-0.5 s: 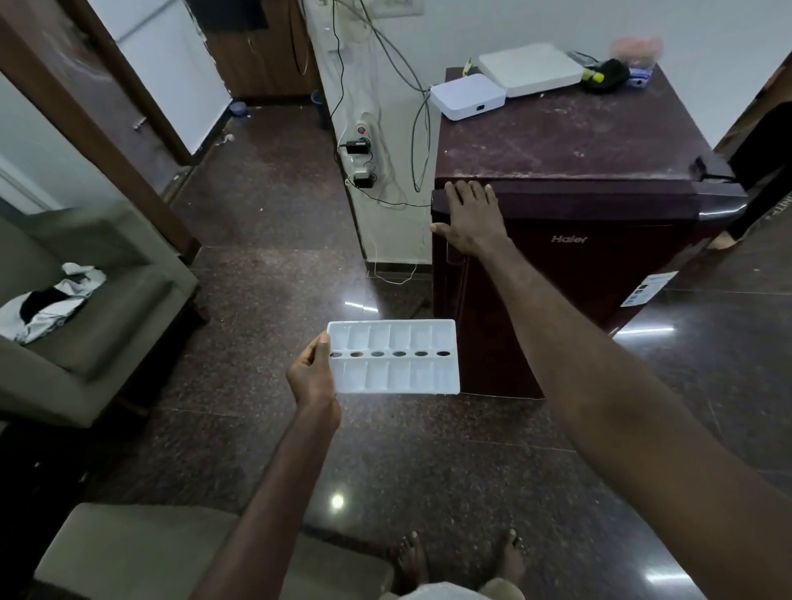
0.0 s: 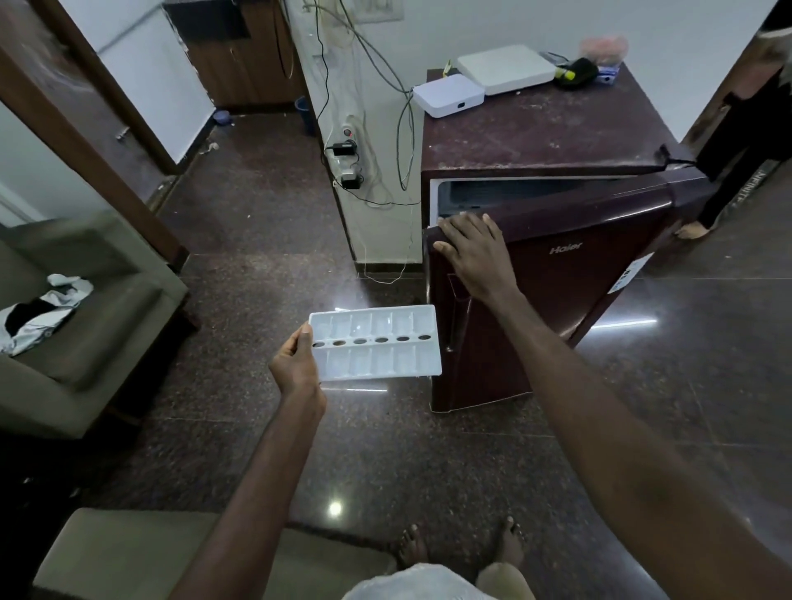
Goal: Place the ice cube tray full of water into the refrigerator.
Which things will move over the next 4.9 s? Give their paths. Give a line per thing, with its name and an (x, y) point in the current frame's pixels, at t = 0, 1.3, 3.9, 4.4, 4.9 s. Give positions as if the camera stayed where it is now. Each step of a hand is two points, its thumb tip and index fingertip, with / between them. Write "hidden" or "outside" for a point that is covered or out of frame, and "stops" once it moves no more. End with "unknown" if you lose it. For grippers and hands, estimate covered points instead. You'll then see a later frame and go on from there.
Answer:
white ice cube tray: (375, 343) (493, 392) hidden hidden (525, 194)
maroon refrigerator door: (551, 291) (601, 350) (659, 364) stops
left hand: (309, 329)/(313, 327) (411, 374)/(408, 372) unknown
right hand: (441, 241)/(445, 221) (640, 359)/(646, 333) unknown

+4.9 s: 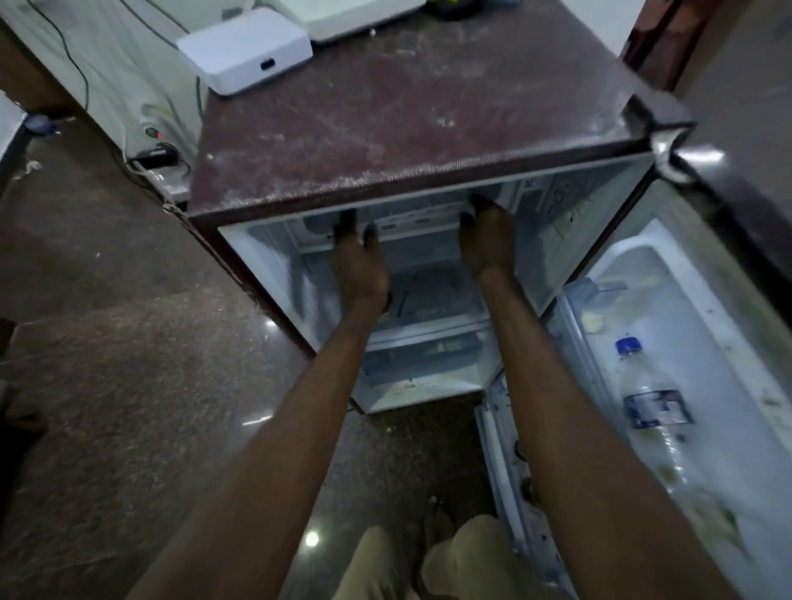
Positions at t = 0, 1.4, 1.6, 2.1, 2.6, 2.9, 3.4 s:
maroon refrigerator door: (650, 396) (580, 355) (546, 352) (475, 360) (439, 327) (439, 310) (449, 294)
left hand: (366, 226)/(350, 210) outside outside outside/(523, 512) (392, 347)/(285, 312) (346, 269)/(269, 209) (335, 238)/(272, 175)
right hand: (467, 212)/(470, 194) (789, 410)/(713, 375) (743, 391)/(697, 388) (548, 441)/(480, 362) (391, 269)/(400, 175) (361, 209)/(391, 120) (351, 187)/(379, 109)

